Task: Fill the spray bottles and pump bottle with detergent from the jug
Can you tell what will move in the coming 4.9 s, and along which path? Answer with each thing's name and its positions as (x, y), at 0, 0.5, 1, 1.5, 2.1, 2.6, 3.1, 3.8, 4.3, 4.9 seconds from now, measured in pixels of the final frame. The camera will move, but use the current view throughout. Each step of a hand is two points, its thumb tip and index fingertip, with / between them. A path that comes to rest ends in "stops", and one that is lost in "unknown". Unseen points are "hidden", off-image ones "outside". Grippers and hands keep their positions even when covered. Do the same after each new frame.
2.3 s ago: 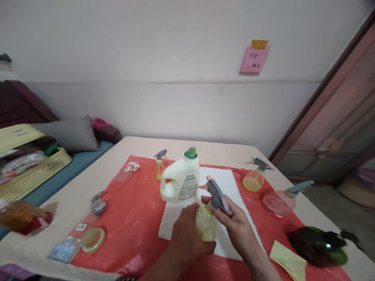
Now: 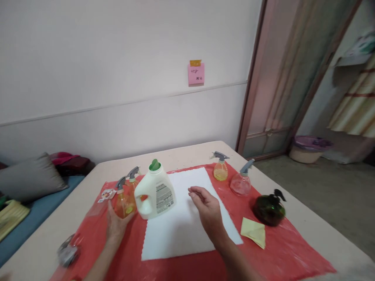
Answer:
dark green pump bottle: (269, 210) (269, 210) (262, 209) outside hidden outside outside outside outside (125, 187)
black pump head with white tube: (278, 195) (278, 195) (269, 194) (306, 250) hidden hidden outside (175, 244) (289, 222) (231, 250)
right hand: (190, 192)/(188, 190) (278, 224)/(276, 216) (261, 194)/(263, 192) outside/(253, 240) unknown

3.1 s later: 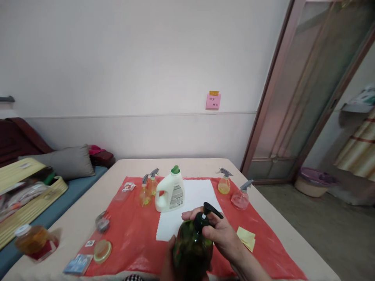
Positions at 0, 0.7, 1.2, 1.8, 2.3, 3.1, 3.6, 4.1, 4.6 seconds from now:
dark green pump bottle: (193, 249) (194, 241) (179, 248) (158, 180) (161, 177) (161, 174) (161, 172) (162, 170) (163, 168)
black pump head with white tube: (206, 213) (209, 203) (258, 204) (229, 241) (225, 242) stops
left hand: (178, 231)/(205, 252) (179, 232)/(198, 237) (172, 241)/(191, 252) (153, 179)/(155, 179) (158, 171)/(158, 174) (159, 166)/(158, 172) (160, 164)/(159, 167) unknown
right hand: (203, 229)/(190, 217) (201, 211)/(194, 204) (259, 201)/(248, 197) (227, 232)/(223, 237) (224, 234)/(220, 240) (225, 236)/(221, 243) stops

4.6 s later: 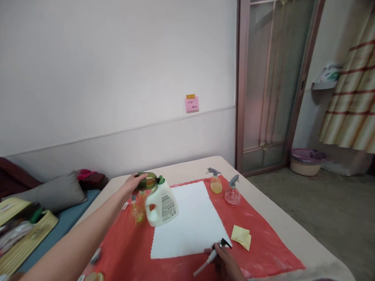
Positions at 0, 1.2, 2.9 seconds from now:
dark green pump bottle: (147, 181) (155, 172) (161, 272)
black pump head with white tube: (217, 249) (217, 249) (199, 223)
left hand: (145, 173)/(145, 176) (155, 178)/(153, 159) outside/(154, 257)
right hand: (214, 242)/(215, 249) (215, 243)/(215, 248) (193, 228)/(197, 219)

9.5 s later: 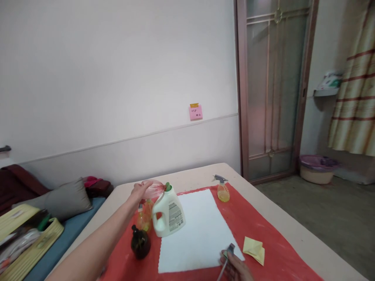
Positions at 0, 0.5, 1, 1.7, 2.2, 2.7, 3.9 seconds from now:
pink spray bottle: (153, 190) (155, 187) (156, 184) (157, 183) (154, 191) (161, 236) outside
grey-blue spray head with green collar: (229, 251) (229, 250) (229, 252) (230, 252) (230, 252) (231, 228) (198, 240)
right hand: (228, 252)/(224, 251) (229, 252)/(224, 252) (229, 251)/(223, 252) (229, 251)/(223, 253) (229, 252)/(223, 254) (228, 229)/(224, 225) (192, 255)/(189, 242)

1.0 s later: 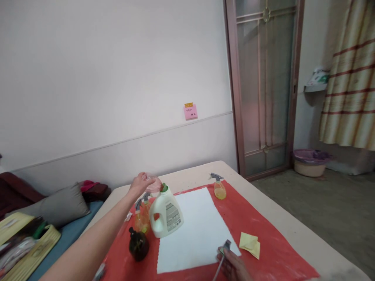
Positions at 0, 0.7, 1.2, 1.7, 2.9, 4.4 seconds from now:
pink spray bottle: (152, 185) (153, 184) (150, 192) (158, 237) outside outside
grey-blue spray head with green collar: (226, 248) (226, 248) (226, 249) (225, 225) (192, 239) (188, 251)
left hand: (151, 176)/(147, 174) (153, 180)/(147, 174) (151, 195)/(141, 184) (163, 248)/(153, 229) outside/(163, 265) unknown
right hand: (225, 247)/(220, 249) (225, 248)/(220, 250) (225, 249)/(220, 251) (222, 226)/(219, 222) (186, 254)/(183, 241) (176, 267)/(182, 258)

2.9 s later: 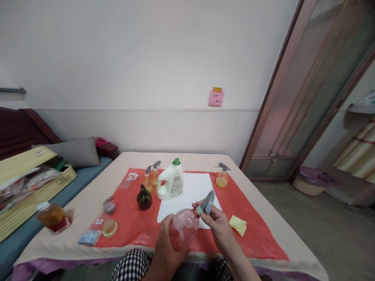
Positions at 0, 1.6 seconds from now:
grey-blue spray head with green collar: (206, 204) (198, 212)
right hand: (201, 212)/(197, 204) (188, 219)/(190, 216)

